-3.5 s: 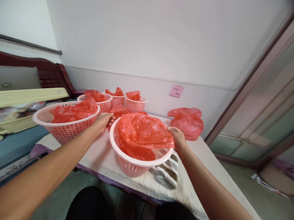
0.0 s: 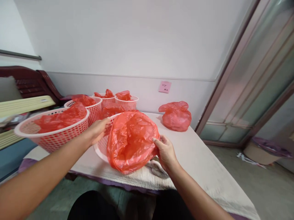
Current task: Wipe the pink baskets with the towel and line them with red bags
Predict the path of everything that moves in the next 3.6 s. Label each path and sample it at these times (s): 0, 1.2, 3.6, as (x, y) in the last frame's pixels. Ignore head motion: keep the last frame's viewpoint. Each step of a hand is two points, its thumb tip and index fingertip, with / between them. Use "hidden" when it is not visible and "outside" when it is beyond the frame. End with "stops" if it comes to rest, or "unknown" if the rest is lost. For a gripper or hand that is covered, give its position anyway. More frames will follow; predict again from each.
red plastic bag: (132, 141) (131, 147) (124, 136)

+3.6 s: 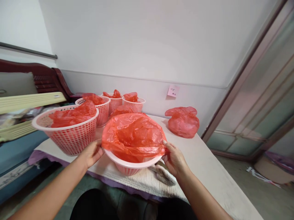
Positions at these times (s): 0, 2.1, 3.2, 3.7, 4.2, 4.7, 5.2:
pink plastic basket: (132, 153) (130, 151) (130, 151) (130, 151) (130, 151) (129, 149) (127, 161)
red plastic bag: (133, 137) (132, 133) (129, 135) (131, 137) (130, 135) (130, 135) (128, 158)
right hand: (163, 140)/(164, 143) (158, 139)/(161, 142) (157, 140)/(160, 143) (160, 144)/(162, 149) (159, 144)/(161, 149) (154, 139)/(156, 139) (164, 157)/(161, 151)

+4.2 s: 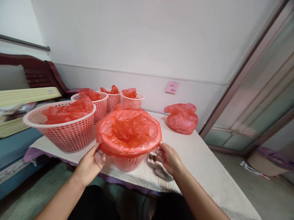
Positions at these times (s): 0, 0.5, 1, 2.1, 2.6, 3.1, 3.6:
pink plastic basket: (129, 149) (128, 146) (126, 159) (124, 168) (124, 168) (124, 167) (133, 154)
red plastic bag: (129, 133) (129, 132) (127, 155) (125, 166) (124, 165) (124, 164) (135, 150)
left hand: (102, 145)/(103, 140) (101, 144)/(103, 141) (82, 139)/(90, 141) (111, 137)/(112, 133) (103, 129)/(101, 129) (95, 131)/(93, 128) (102, 141)/(106, 134)
right hand: (158, 141)/(161, 146) (154, 137)/(156, 137) (164, 155)/(161, 148) (162, 160)/(160, 151) (163, 160)/(160, 152) (162, 158)/(160, 151) (164, 151)/(166, 152)

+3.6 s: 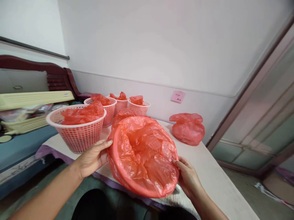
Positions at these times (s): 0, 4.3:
pink plastic basket: (142, 159) (136, 171)
red plastic bag: (143, 155) (135, 160)
left hand: (114, 144)/(117, 138) (105, 160)/(107, 150)
right hand: (171, 160)/(173, 160) (170, 148)/(168, 141)

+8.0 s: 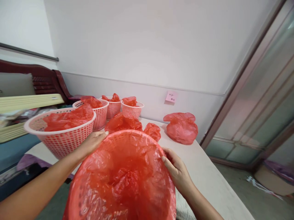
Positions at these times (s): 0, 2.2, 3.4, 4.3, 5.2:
pink plastic basket: (123, 180) (133, 160) (127, 177) (122, 166) (121, 162)
red plastic bag: (123, 177) (140, 151) (128, 174) (122, 163) (121, 160)
left hand: (114, 135)/(112, 136) (101, 157)/(110, 146) (84, 203)/(100, 187) (83, 182)/(87, 165) (100, 196)/(104, 187)
right hand: (161, 154)/(156, 150) (164, 143)/(162, 144) (126, 176)/(123, 171) (145, 187)/(145, 190) (169, 162)/(167, 159)

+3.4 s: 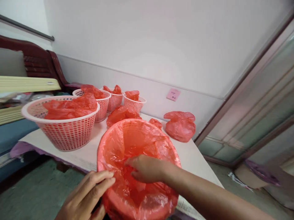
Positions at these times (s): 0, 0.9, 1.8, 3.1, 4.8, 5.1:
pink plastic basket: (137, 171) (133, 160) (131, 156) (128, 170) (164, 138) (224, 134)
red plastic bag: (138, 168) (133, 157) (131, 154) (129, 168) (165, 137) (229, 131)
left hand: (98, 195)/(114, 181) (94, 174)/(98, 158) (113, 189)/(116, 180) unknown
right hand: (134, 169)/(130, 165) (158, 182)/(156, 184) (180, 159)/(176, 156) (166, 161)/(167, 159) (228, 144)/(226, 149) (293, 155)/outside

